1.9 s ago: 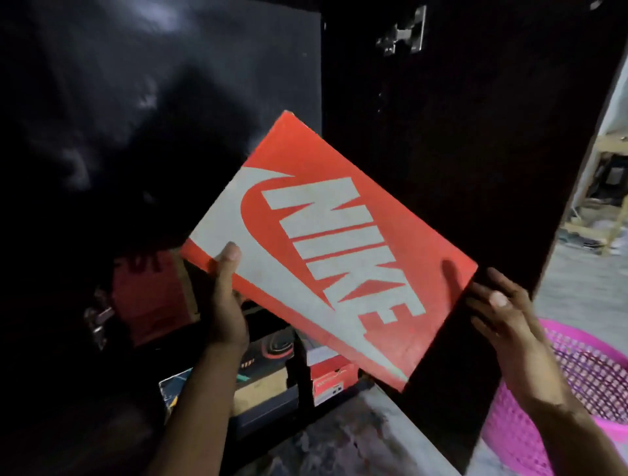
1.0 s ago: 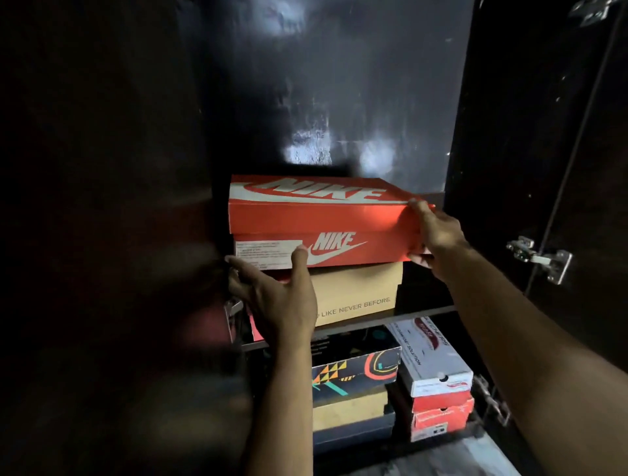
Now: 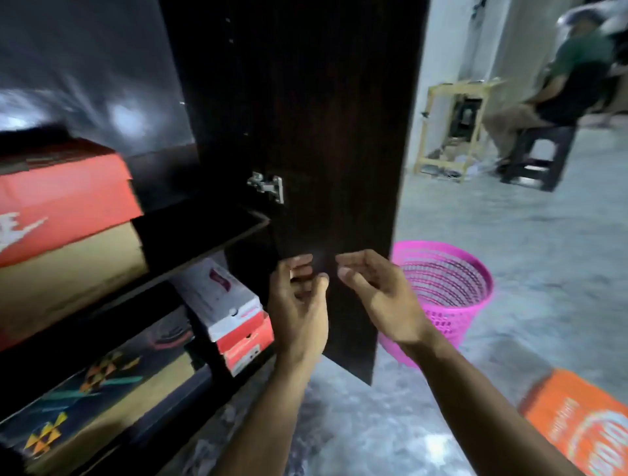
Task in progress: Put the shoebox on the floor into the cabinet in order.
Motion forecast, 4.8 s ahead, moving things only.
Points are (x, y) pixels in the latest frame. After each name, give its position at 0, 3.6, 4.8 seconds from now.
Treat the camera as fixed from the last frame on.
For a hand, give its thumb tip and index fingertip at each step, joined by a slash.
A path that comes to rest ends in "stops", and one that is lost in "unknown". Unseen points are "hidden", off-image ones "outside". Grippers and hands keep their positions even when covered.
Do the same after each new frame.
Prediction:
orange Dr. OSHA shoebox: (581, 427) (78, 126) outside
left hand: (321, 275)/(314, 259) outside outside
right hand: (340, 271)/(336, 262) (259, 148)/(229, 121) (96, 118)/(116, 98)

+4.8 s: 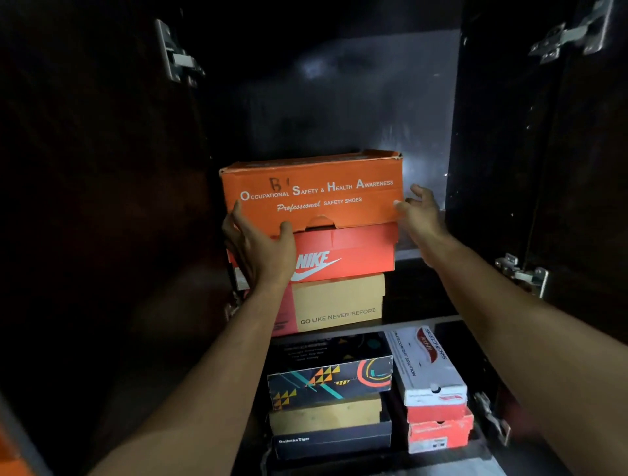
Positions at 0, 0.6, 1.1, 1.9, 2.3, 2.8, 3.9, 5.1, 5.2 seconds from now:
orange Dr. OSHA shoebox: (314, 193) (300, 196) stops
yellow shoebox: hidden hidden hidden hidden hidden hidden (494, 399) (436, 298) (439, 301)
left hand: (284, 223)/(238, 199) (471, 313)/(467, 291) outside unknown
right hand: (398, 200)/(414, 184) (526, 313)/(524, 290) outside unknown

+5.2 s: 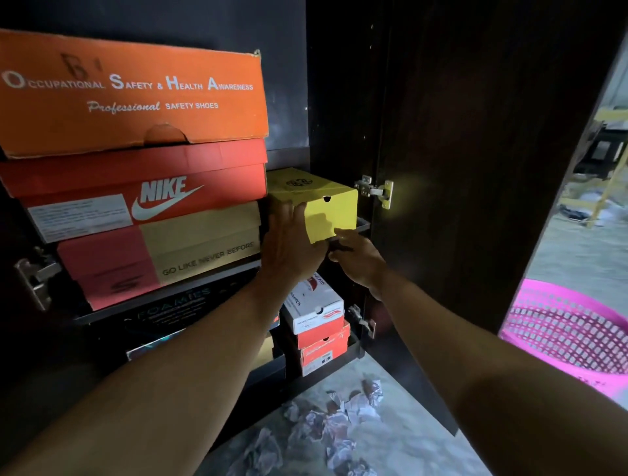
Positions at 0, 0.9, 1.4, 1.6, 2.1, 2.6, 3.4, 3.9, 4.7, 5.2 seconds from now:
yellow shoebox: (314, 201) hidden hidden hidden hidden (320, 221) stops
light blue shoebox: hidden hidden hidden outside outside outside (382, 226) (340, 172) (322, 167) (322, 167)
left hand: (324, 241)/(305, 206) outside outside outside outside (598, 431)/(575, 413) (297, 144)/(297, 171) (305, 192)/(293, 194) (310, 211)/(302, 200) (495, 304)/(496, 288)
right hand: (331, 256)/(332, 231) outside unknown

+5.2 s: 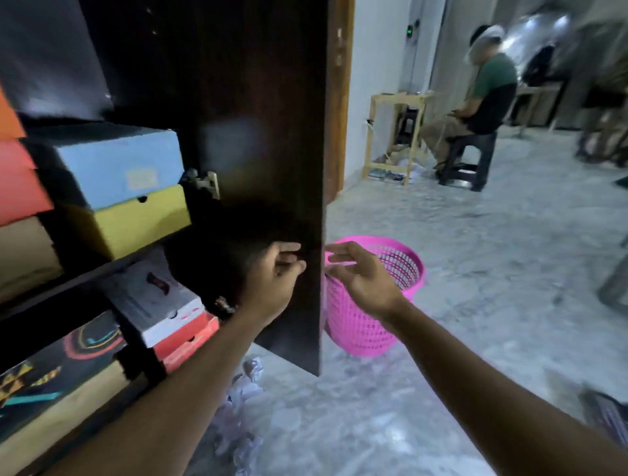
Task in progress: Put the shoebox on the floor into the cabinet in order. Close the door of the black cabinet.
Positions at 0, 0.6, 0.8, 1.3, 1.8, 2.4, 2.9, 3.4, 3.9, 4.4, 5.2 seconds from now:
black Skechers shoebox: (608, 412) (608, 412) outside outside (557, 439) (437, 406) (272, 307) (163, 150) (117, 107) (124, 103) (119, 101)
black cabinet door, right-hinged: (265, 167) (265, 167) (265, 167) (265, 167) (265, 167) (265, 167) (265, 167) (265, 167) (265, 167) (265, 167) (254, 76)
left hand: (301, 267)/(301, 254) (556, 427)/(552, 419) outside outside (531, 455)/(516, 451) (393, 347)/(383, 330) (214, 250)/(214, 230) (42, 72)/(55, 104) (126, 122)/(110, 71) (112, 90)/(95, 53) (121, 115)/(88, 65)
right hand: (328, 268)/(326, 253) outside outside outside (606, 457)/(614, 475) (450, 345)/(449, 325) (291, 267)/(291, 252) (203, 172)/(203, 177) (133, 63)/(150, 115) outside outside

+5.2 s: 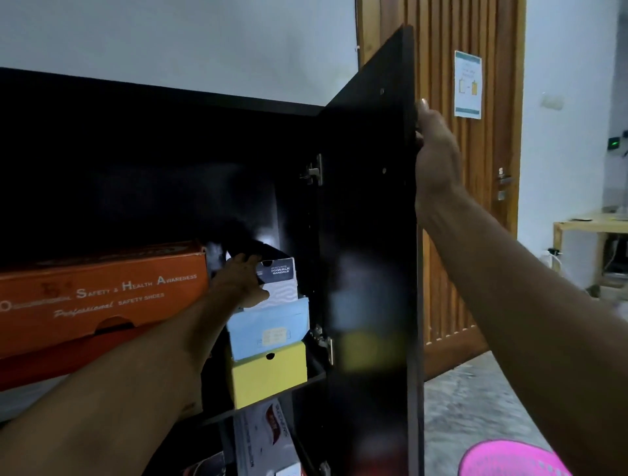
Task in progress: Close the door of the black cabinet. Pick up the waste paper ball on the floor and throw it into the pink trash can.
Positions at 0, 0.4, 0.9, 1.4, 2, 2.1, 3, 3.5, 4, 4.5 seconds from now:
black cabinet door, right-hinged: (371, 275) (279, 290) (272, 277) (238, 276) (266, 277) (272, 279) outside stops
left hand: (267, 295)/(259, 258) (220, 258)/(213, 239) outside unknown
right hand: (421, 107)/(393, 125) (252, 123)/(244, 143) (192, 145)/(196, 155) (187, 162)/(195, 165) (191, 164)/(194, 161) (192, 162)/(193, 161) (195, 162)/(194, 158) (206, 239)/(200, 241) (235, 452)/(232, 454) outside

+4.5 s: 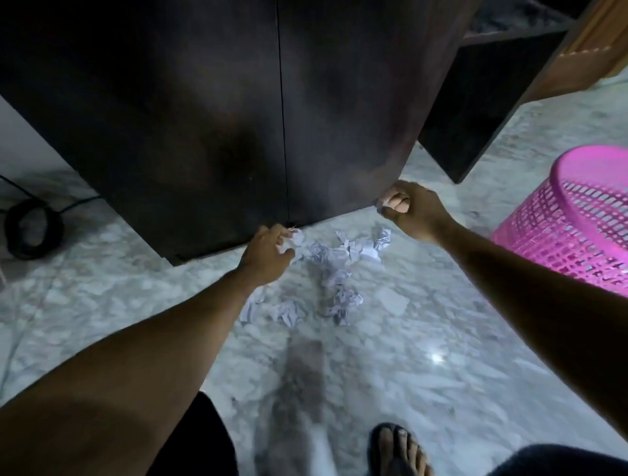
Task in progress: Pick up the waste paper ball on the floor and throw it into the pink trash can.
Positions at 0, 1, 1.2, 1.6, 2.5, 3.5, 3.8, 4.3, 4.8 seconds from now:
bunch of crumpled white paper: (289, 250) (280, 251) (281, 254) (281, 259) (288, 238) (280, 306) (275, 275) (269, 267) (340, 290)
bunch of crumpled white paper: (343, 255) (326, 255) (323, 260) (335, 247) (334, 322) (345, 267) (342, 274) (337, 293) (373, 267)
left hand: (291, 255)/(289, 242) (313, 269)/(304, 239) (309, 263)/(300, 243) (300, 251)/(292, 259) (316, 245)/(310, 236) (290, 304)/(283, 308) (290, 281)/(275, 255) (280, 270)/(275, 277) (348, 292)/(340, 296)
right hand: (381, 212)/(385, 205) (308, 270)/(313, 235) (311, 272)/(314, 251) (328, 243)/(333, 238) (321, 327)/(325, 311) (342, 276)/(350, 268) (340, 280)/(345, 275) (337, 300)/(341, 294) (364, 269)/(368, 264)

